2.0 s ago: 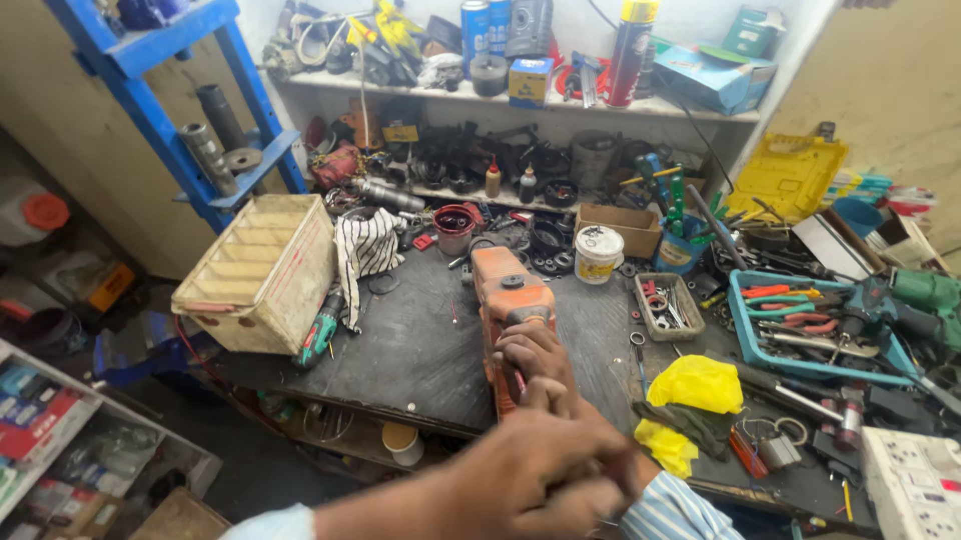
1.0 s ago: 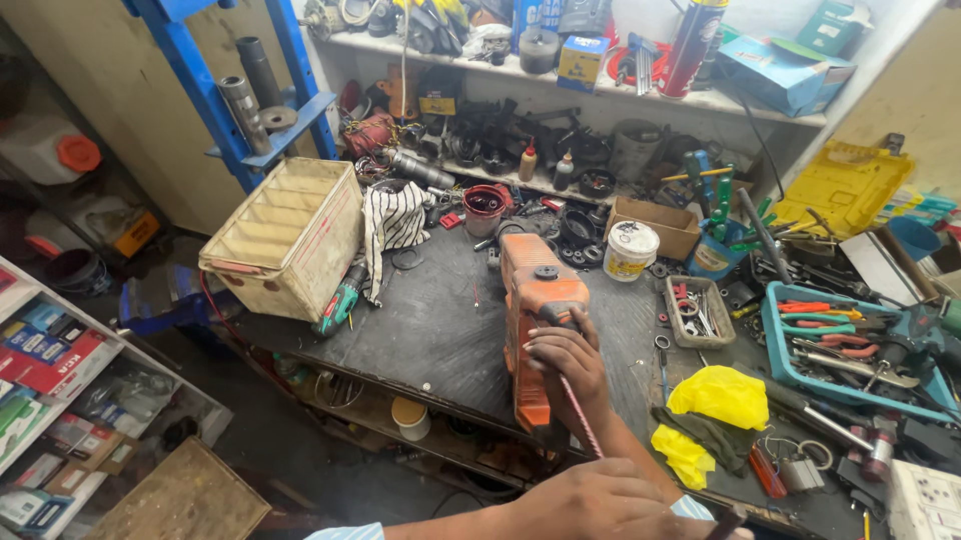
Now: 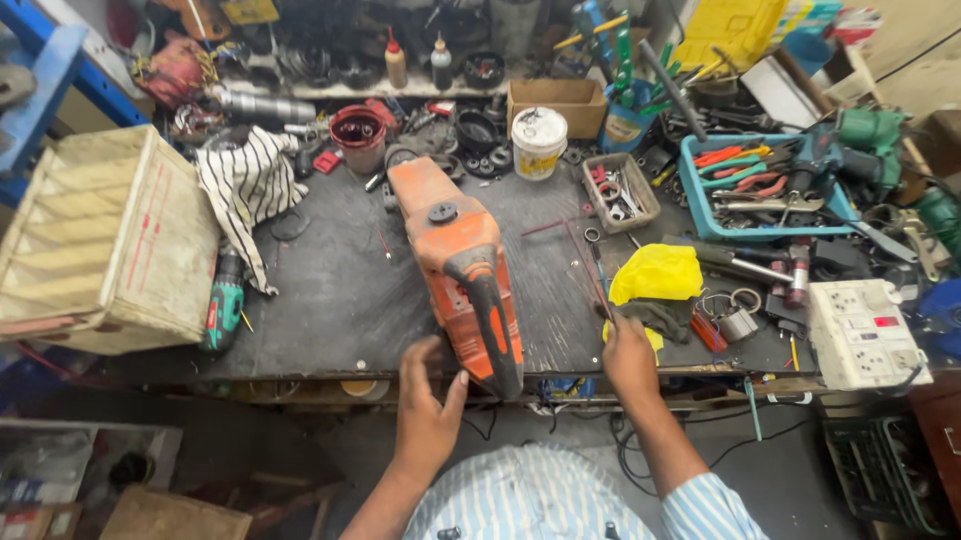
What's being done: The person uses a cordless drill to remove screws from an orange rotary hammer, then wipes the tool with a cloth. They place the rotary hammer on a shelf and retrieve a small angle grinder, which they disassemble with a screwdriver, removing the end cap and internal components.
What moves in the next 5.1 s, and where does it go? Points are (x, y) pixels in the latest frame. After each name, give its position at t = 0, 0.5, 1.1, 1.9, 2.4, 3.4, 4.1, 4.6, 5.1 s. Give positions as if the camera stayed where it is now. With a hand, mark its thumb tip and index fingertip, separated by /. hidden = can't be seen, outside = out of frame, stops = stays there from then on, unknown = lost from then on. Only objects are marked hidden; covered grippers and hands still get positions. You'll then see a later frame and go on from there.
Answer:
red T-handle wrench: (586, 267) (572, 251) stops
teal cordless drill: (224, 309) (224, 309) (224, 309) (216, 331) (254, 338) (498, 465) (562, 482) (555, 481) (533, 480)
left hand: (463, 374)/(434, 339) (428, 291)/(395, 258) (443, 362)/(427, 339) (241, 244)/(214, 224) (256, 254)/(214, 240) (415, 409)/(444, 389) (541, 407)/(544, 399) (532, 403)/(537, 394) (507, 352)/(466, 323)
right hand: (607, 323)/(608, 306) (528, 363)/(522, 349) (507, 355)/(512, 358) (535, 370)/(533, 374) (506, 452)/(502, 428) (510, 471)/(513, 439) (597, 497)/(568, 435) (592, 505)/(563, 427) (567, 485)/(537, 432)

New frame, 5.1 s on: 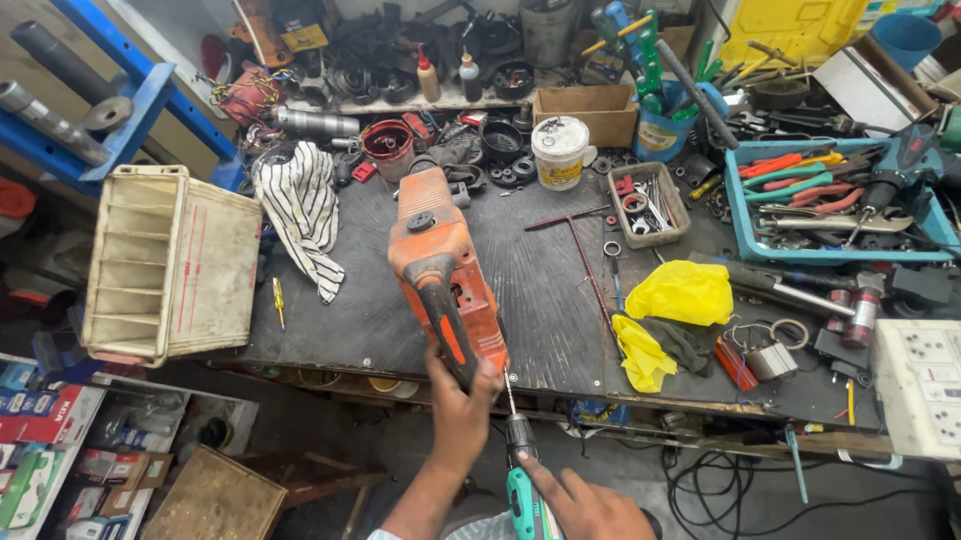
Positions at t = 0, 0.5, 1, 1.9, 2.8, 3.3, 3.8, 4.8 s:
left hand: (488, 364)/(454, 331) (481, 358)/(472, 354) (482, 359)/(472, 356) (515, 514)/(444, 365) (493, 393)/(481, 387) stops
right hand: (555, 513)/(526, 452) (560, 513)/(526, 464) (566, 515)/(527, 461) outside/(534, 455) (559, 531)/(526, 454) stops

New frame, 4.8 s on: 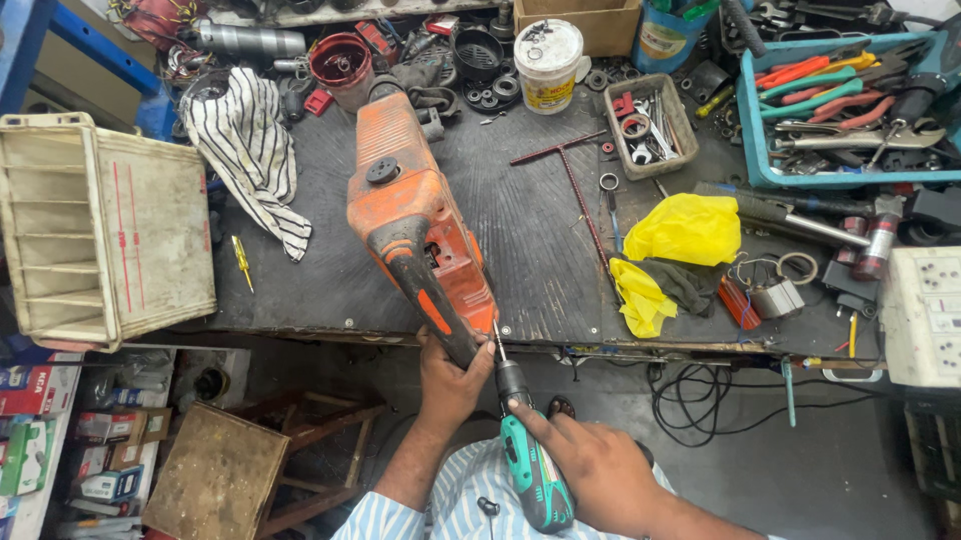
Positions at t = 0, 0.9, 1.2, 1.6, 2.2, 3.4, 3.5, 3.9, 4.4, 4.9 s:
orange rotary hammer: (405, 214) (413, 200) (421, 218) (454, 235) (457, 202) (488, 245) (490, 240) (453, 236) (445, 231) (430, 246)
teal cordless drill: (526, 457) (553, 291) (484, 265) stops
white cloth with black stripes: (245, 147) (245, 147) (245, 147) (245, 147) (245, 147) (150, 77) (133, 97) outside outside (302, 315)
left hand: (489, 349)/(477, 343) (450, 317)/(435, 293) (480, 363)/(432, 314) (370, 267)/(368, 238) (441, 215)/(464, 231) (57, 58)/(39, 46) outside outside outside (270, 269)/(293, 250)
right hand: (562, 475)/(517, 401) (596, 318)/(566, 263) (471, 328)/(472, 276) (492, 318)/(507, 303) (540, 155)/(530, 161) (568, 205)/(576, 194) (565, 210)/(585, 184) (489, 275)/(503, 230) (386, 303)/(380, 265) (340, 292)/(348, 231)

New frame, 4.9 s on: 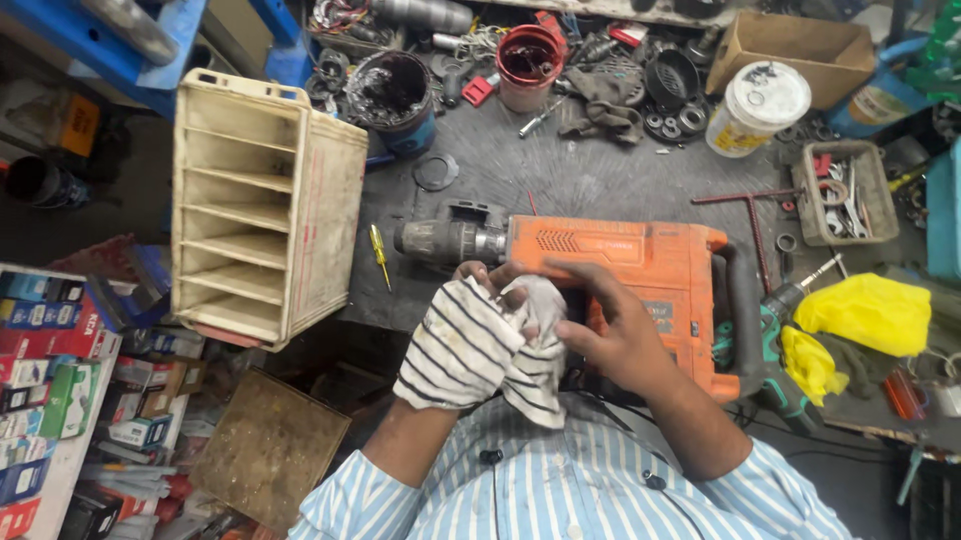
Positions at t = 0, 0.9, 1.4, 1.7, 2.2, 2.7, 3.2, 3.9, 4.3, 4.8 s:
white cloth with black stripes: (483, 342) (589, 295) (535, 272) (572, 236) (593, 258) (555, 259) (547, 271) (547, 254) (535, 243) (625, 328)
left hand: (460, 289)/(487, 273) (565, 306)/(557, 266) (528, 213)/(527, 238) (524, 197)/(551, 217) (529, 229)/(552, 216) (504, 188)/(513, 166) (581, 331)/(589, 279) (563, 283)/(563, 229) (606, 244)/(607, 208) (656, 392)/(663, 336)
right hand: (555, 336)/(558, 266) (642, 255)/(640, 248) (673, 213)/(659, 208) (713, 173)/(677, 161) (706, 182)/(684, 185) (642, 200)/(638, 197) (642, 293)/(646, 264) (618, 329)/(647, 275) (783, 313)/(737, 274) (835, 322)/(777, 280)

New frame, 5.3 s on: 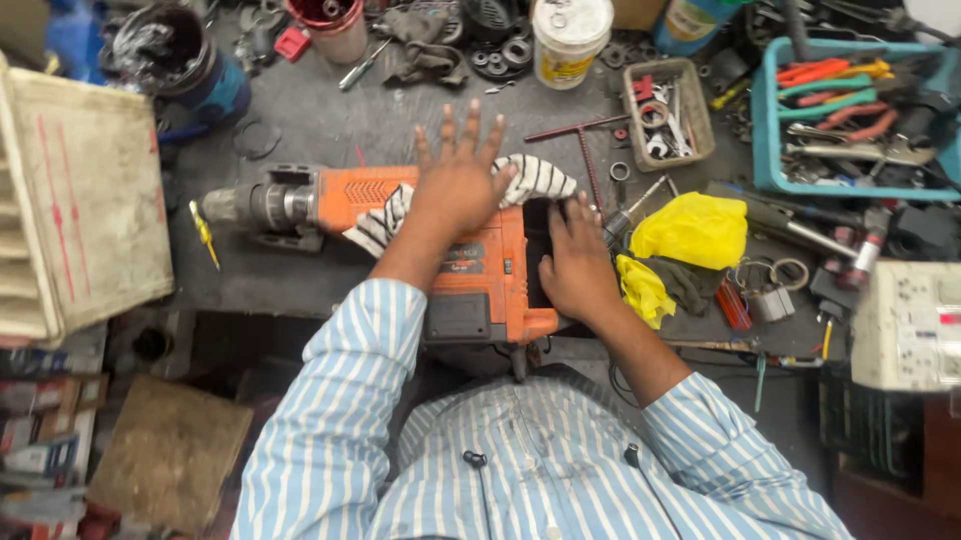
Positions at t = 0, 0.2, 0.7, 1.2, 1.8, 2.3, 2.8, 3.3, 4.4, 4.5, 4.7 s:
orange rotary hammer: (473, 247) (444, 209) (444, 230) (425, 248) (438, 224) (429, 254) (433, 263) (443, 206) (436, 186) (425, 160) (434, 167)
white cloth with black stripes: (458, 195) (478, 271) (248, 313) (290, 335) (456, 250) (390, 265) (400, 269) (418, 202) (460, 228) (469, 174) (455, 204)
left hand: (514, 177)/(501, 121) (514, 299)/(529, 255) (298, 319)/(277, 320) (301, 358)/(293, 318) (444, 306)/(435, 289) (427, 302)/(416, 260) (401, 276)/(423, 240) (426, 211)/(416, 182) (503, 253)/(517, 218) (529, 208)/(530, 165) (511, 231)/(511, 189)
right hand: (546, 256)/(553, 200) (538, 251)/(550, 192) (545, 330)/(547, 290) (567, 247)/(558, 268) (590, 260)/(565, 261) (600, 275)/(569, 267) (603, 316)/(580, 294) (615, 241)/(596, 218) (621, 101)/(578, 145) (622, 87)/(583, 137) (622, 71)/(580, 125)

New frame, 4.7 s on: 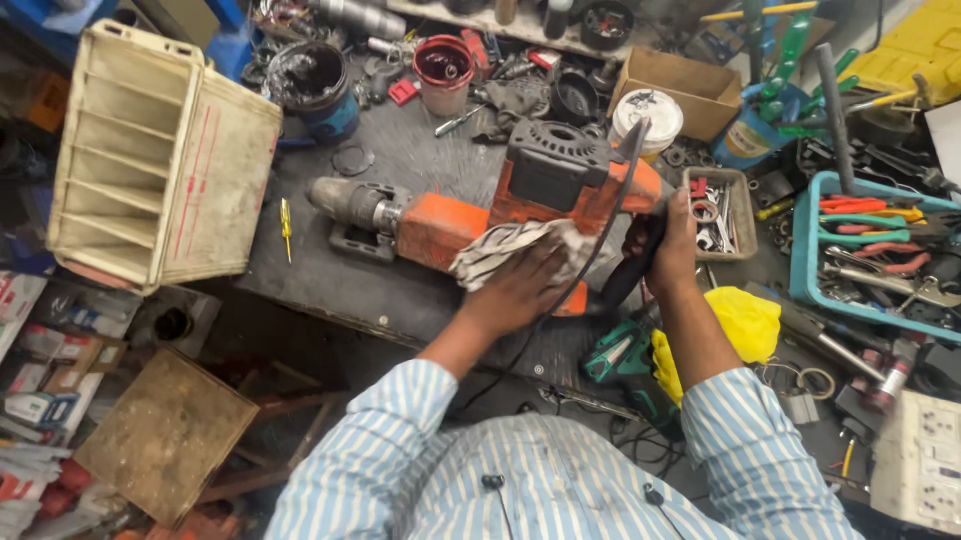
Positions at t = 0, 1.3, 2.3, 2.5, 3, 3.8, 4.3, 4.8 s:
orange rotary hammer: (526, 210) (540, 227) (535, 254) (522, 262) (511, 302) (503, 321) (498, 313) (505, 311)
white cloth with black stripes: (515, 251) (246, 161) (370, 194) (315, 173) (338, 286) (299, 231) (259, 195) (303, 355)
left hand: (560, 285)/(568, 248) (277, 189)/(263, 154) (381, 147)/(370, 155) (272, 111)/(298, 126) (311, 219)/(317, 217) (356, 221)/(357, 194) (311, 255)/(325, 236) (304, 288)/(283, 291)
right hand: (692, 168)/(644, 205) (704, 153)/(652, 182) (701, 253)/(686, 220) (695, 284)/(675, 246) (691, 345)/(644, 340) (647, 379)/(626, 368) (644, 357)/(635, 364) (631, 334)/(630, 328)

